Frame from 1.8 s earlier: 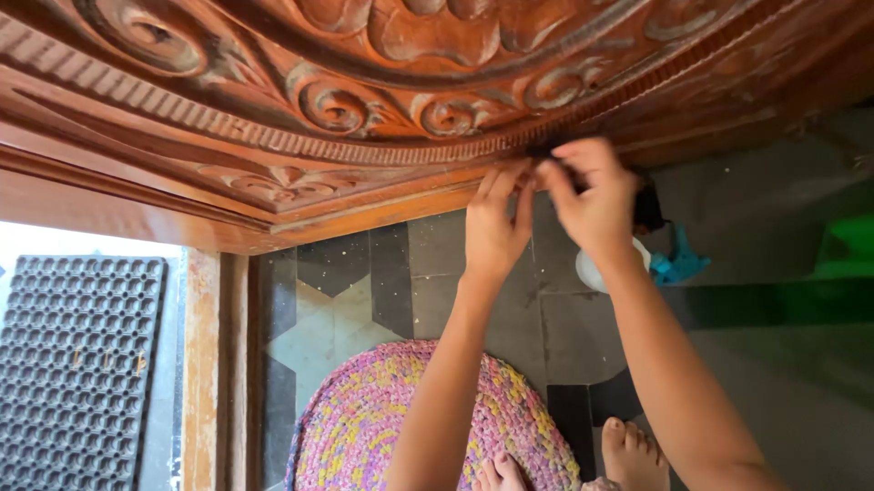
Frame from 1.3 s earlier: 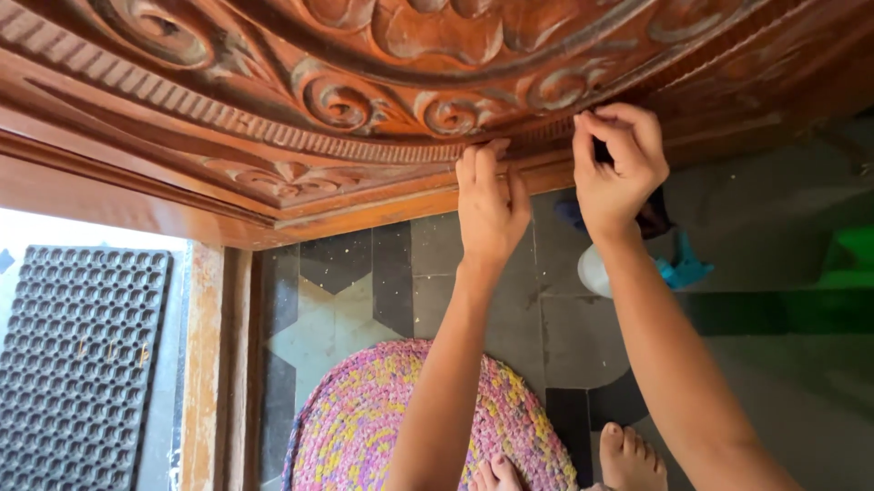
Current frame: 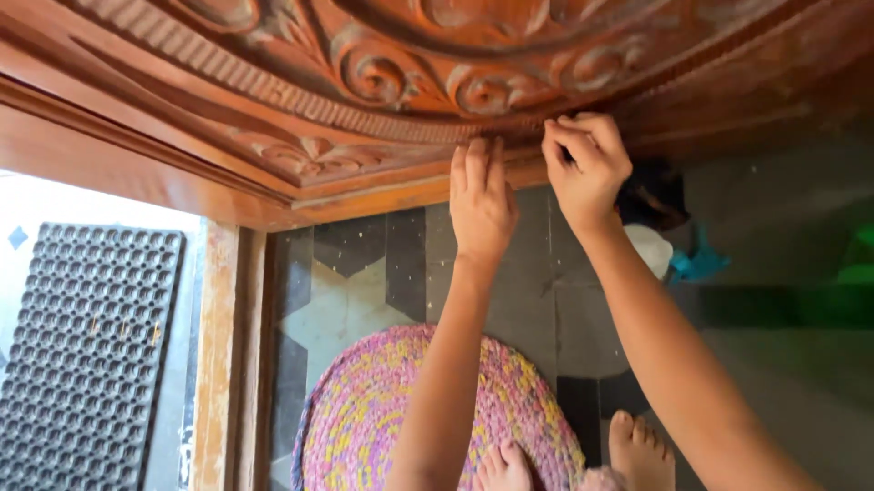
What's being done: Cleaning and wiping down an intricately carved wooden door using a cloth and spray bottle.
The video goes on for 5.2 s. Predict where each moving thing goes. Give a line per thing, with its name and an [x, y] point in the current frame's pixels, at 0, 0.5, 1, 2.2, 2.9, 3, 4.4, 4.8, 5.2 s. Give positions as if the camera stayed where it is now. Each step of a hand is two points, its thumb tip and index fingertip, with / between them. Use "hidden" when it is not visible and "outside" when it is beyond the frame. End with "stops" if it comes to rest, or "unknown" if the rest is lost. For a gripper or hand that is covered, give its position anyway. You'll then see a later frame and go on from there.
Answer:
dark blue floral cloth: [649, 194] [633, 194] [626, 197] [615, 194] [593, 197] [607, 195] [505, 199] [451, 148] [484, 172]
left hand: [500, 181]/[496, 139] [493, 184]/[490, 142] [496, 184]/[493, 145] [472, 206]/[460, 142] [392, 200]/[407, 150] [391, 197]/[407, 149] [477, 195]/[480, 192] [457, 163]/[412, 138] [458, 141]/[412, 140]
right hand: [546, 131]/[550, 132] [524, 136]/[524, 132] [515, 139]/[514, 139] [495, 144]/[498, 147] [472, 168]/[467, 161] [502, 160]/[497, 156] [501, 180]/[506, 176] [492, 133]/[507, 89] [503, 144]/[508, 112]

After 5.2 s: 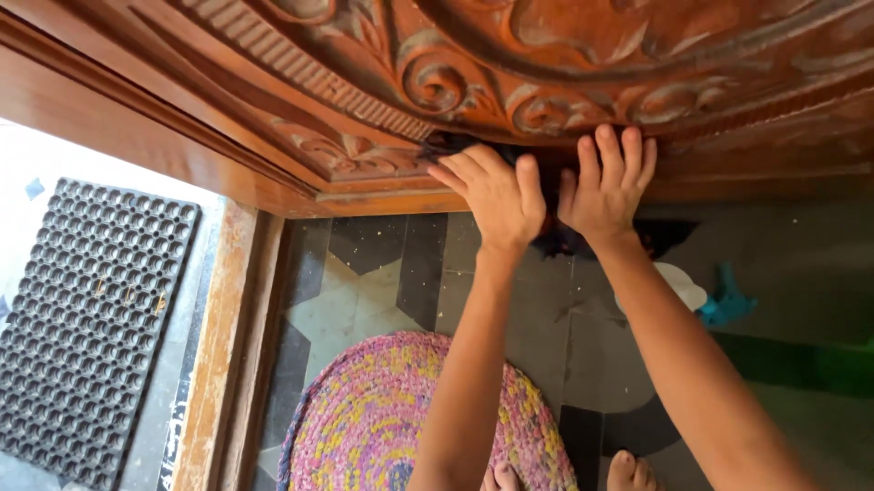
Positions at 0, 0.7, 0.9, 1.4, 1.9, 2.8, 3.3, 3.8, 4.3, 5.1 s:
dark blue floral cloth: [549, 191] [548, 199] [547, 198] [556, 228] [561, 235] [570, 239] [568, 249] [518, 117] [556, 92] [687, 51]
left hand: [530, 156]/[479, 144] [522, 148]/[448, 141] [562, 206]/[527, 188] [551, 180]/[511, 144] [557, 195]/[539, 153] [569, 166]/[562, 135] [573, 154]/[534, 108] [561, 163]/[527, 121] [649, 146]/[601, 86] [709, 158]/[710, 72]
right hand: [568, 165]/[583, 133] [569, 159]/[586, 133] [575, 159]/[587, 135] [596, 158]/[605, 131] [603, 162]/[604, 129] [591, 157]/[610, 118] [578, 161]/[615, 126] [568, 164]/[611, 127] [577, 168]/[612, 130] [592, 181]/[631, 141]

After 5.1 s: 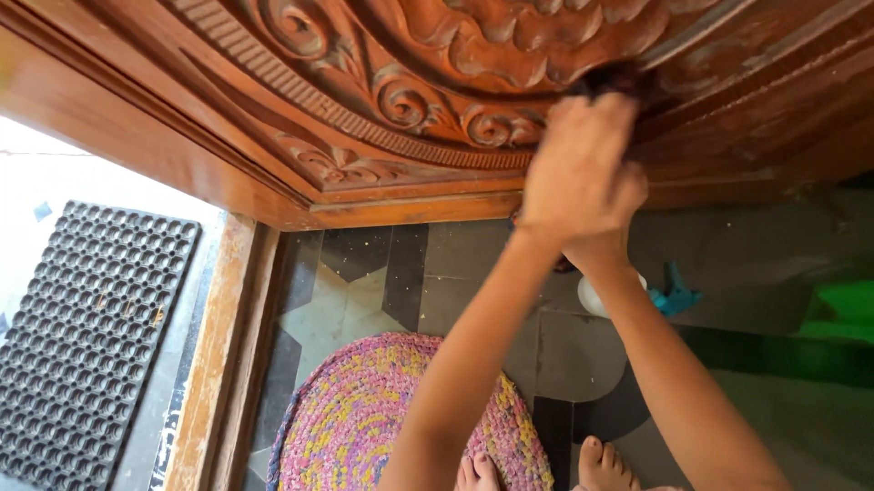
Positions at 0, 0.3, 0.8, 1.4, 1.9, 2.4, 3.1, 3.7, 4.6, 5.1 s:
dark blue floral cloth: [608, 85] [545, 105] [584, 112] [594, 178] [680, 184] [748, 148] [718, 165] [681, 175] [475, 233] [476, 248]
left hand: [633, 173]/[625, 101] [614, 170]/[580, 105] [636, 189]/[603, 120] [699, 186]/[709, 96] [708, 151]/[692, 149] [665, 126]/[662, 116] [658, 139]/[709, 69] [627, 145]/[679, 68] [478, 145]/[455, 102] [483, 146]/[468, 111]
right hand: [547, 196]/[579, 161] [549, 195]/[572, 156] [586, 203]/[596, 175] [620, 197]/[649, 173] [689, 173]/[756, 83] [845, 102]/outside [800, 55]/[807, 48] [806, 72]/[795, 40] [455, 123]/[453, 83] [439, 130]/[447, 65]

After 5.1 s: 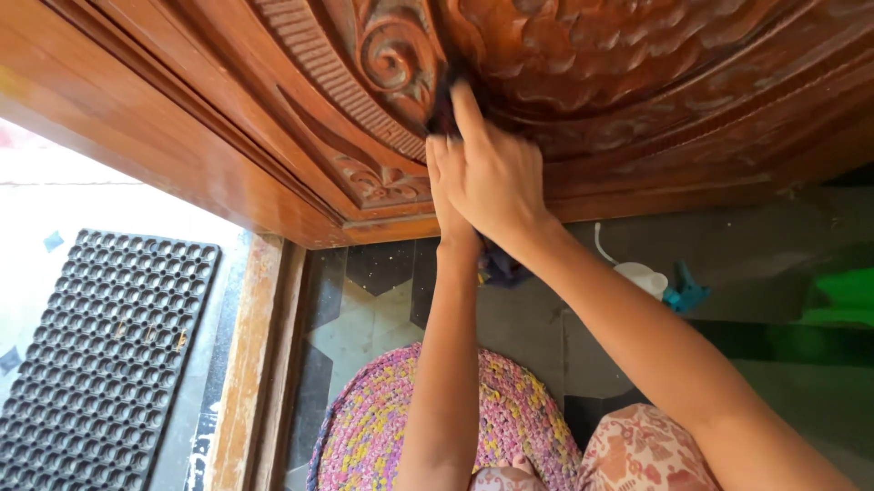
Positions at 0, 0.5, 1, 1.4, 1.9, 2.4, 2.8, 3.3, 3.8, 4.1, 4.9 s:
dark blue floral cloth: [500, 256] [493, 236] [546, 212] [538, 231] [561, 203] [554, 227] [551, 233] [548, 241] [547, 239] [543, 239] [552, 219]
left hand: [483, 160]/[467, 127] [449, 160]/[434, 107] [513, 156]/[478, 99] [505, 155]/[471, 110] [544, 159]/[524, 110] [549, 154]/[526, 110] [540, 157]/[526, 110] [536, 151]/[530, 109] [541, 159]/[529, 125] [537, 157]/[527, 133] [519, 158]/[517, 97]
right hand: [454, 144]/[461, 82] [511, 157]/[496, 107] [585, 168]/[570, 130] [536, 135]/[524, 100] [588, 140]/[575, 118] [575, 149]/[578, 112] [572, 148]/[586, 105] [556, 156]/[564, 116] [539, 137]/[525, 105] [532, 139]/[520, 103] [573, 138]/[566, 92]

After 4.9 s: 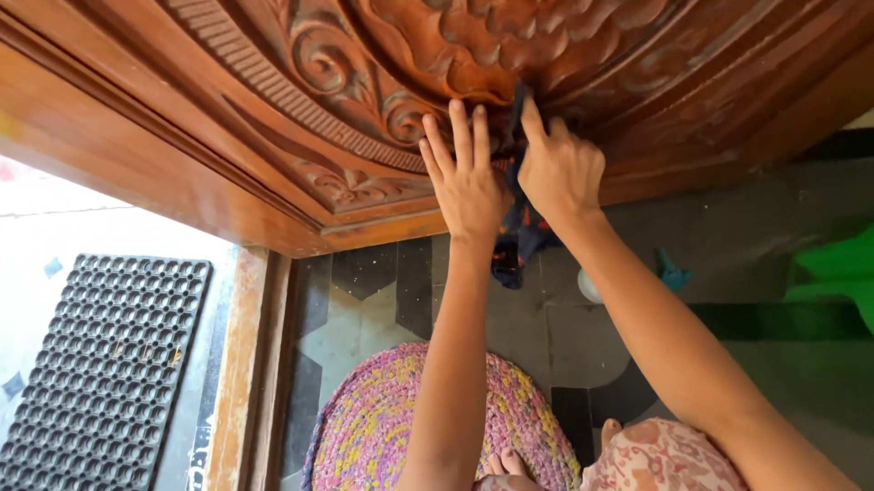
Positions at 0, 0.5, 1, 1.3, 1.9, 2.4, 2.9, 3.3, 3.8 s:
dark blue floral cloth: [522, 225] [527, 215] [538, 206] [537, 208] [569, 197] [587, 196] [562, 229] [548, 225] [625, 126]
left hand: [486, 165]/[477, 107] [492, 167]/[476, 105] [507, 173]/[486, 106] [507, 170]/[489, 108] [554, 180]/[560, 139] [566, 120]/[520, 58] [519, 132]/[522, 94] [522, 135]/[529, 94] [560, 137]/[526, 88]
right hand: [537, 143]/[525, 98] [553, 139]/[551, 97] [572, 122]/[580, 78] [568, 125]/[571, 79] [569, 179]/[569, 151] [630, 45]/[641, 27] [540, 130]/[539, 119] [561, 106]/[564, 107] [715, 1]/[717, 7]

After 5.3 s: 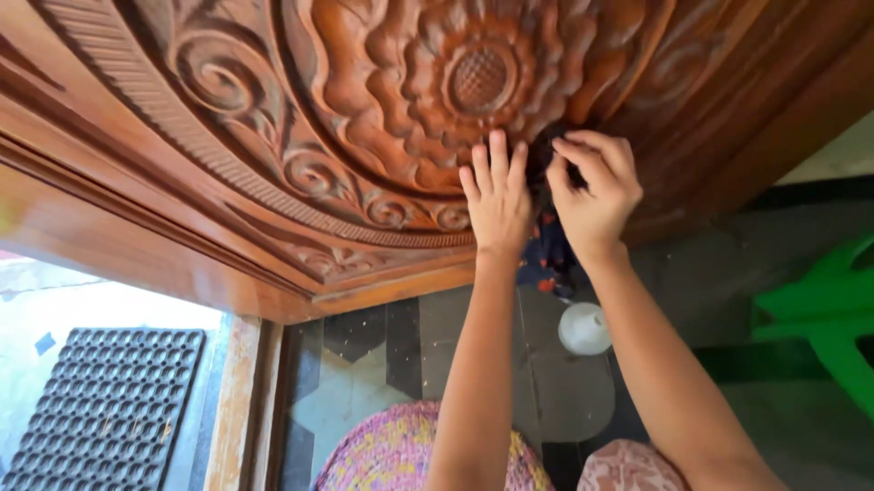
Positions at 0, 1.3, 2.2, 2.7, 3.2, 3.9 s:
dark blue floral cloth: [549, 245] [524, 206] [511, 219] [494, 220] [480, 259] [321, 290]
left hand: [516, 177]/[515, 138] [503, 183]/[481, 147] [495, 162]/[410, 130] [466, 166]/[435, 137] [459, 172]/[428, 139] [324, 217]/[267, 214]
right hand: [565, 143]/[564, 135] [530, 76]/[531, 68] [533, 77]/[520, 85] [531, 65]/[602, 6] [443, 150]/[429, 121] [248, 189]/[239, 165]

